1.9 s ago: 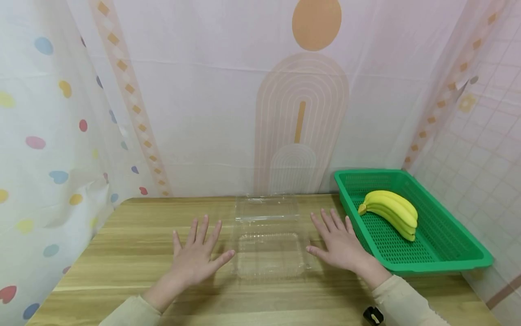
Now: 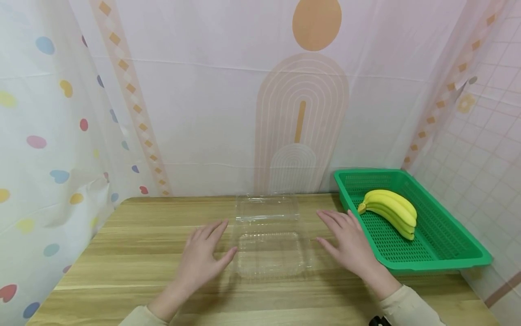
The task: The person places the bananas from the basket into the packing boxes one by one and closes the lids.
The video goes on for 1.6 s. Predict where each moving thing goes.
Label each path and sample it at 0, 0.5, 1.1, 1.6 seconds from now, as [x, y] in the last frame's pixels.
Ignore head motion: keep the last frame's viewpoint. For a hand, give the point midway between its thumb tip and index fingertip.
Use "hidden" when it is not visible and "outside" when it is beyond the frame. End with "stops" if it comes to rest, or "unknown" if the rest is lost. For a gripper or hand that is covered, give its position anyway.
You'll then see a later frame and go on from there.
right hand: [305, 224] [313, 222] [333, 215] [342, 212]

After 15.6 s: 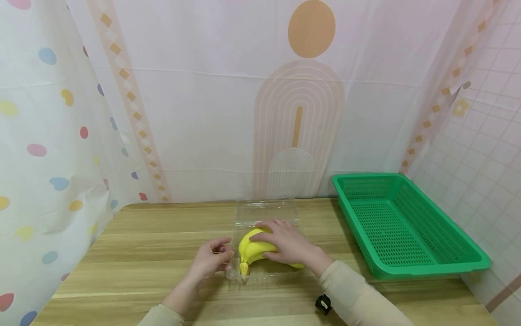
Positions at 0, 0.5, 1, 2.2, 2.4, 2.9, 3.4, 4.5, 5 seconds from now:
left hand: [221, 246] [221, 246] [221, 246] [216, 222] [215, 218] [216, 214] [219, 209] [221, 202] [221, 201]
right hand: [245, 246] [250, 239] [261, 229] [290, 210] [293, 208] [293, 206] [291, 206] [289, 199] [291, 199]

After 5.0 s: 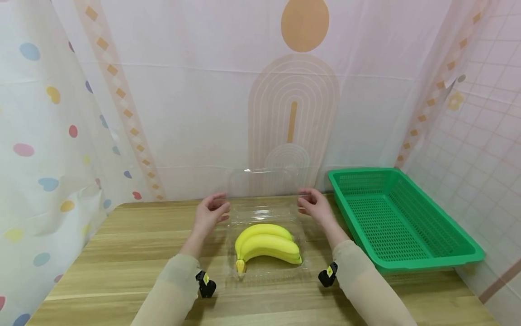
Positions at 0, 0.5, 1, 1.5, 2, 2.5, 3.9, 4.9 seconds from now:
clear plastic clamshell box: [266, 231] [266, 232] [267, 234] [266, 239] [266, 244] stops
left hand: [216, 199] [217, 203] [216, 211] [216, 217] [213, 224] [215, 230] [215, 239] [210, 242]
right hand: [287, 195] [288, 200] [289, 205] [291, 212] [293, 218] [293, 223] [293, 232] [295, 233]

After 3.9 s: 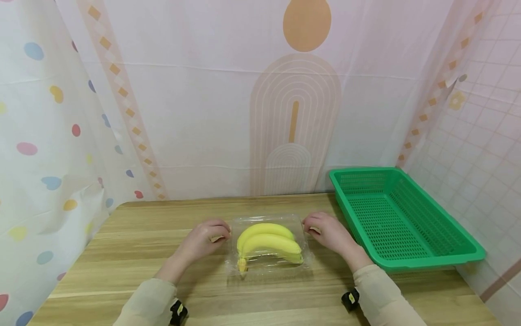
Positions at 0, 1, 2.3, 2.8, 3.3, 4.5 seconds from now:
left hand: [217, 238] [212, 240] [215, 254] [218, 258] [219, 259] unknown
right hand: [295, 231] [296, 232] [299, 242] [297, 246] [295, 252] unknown

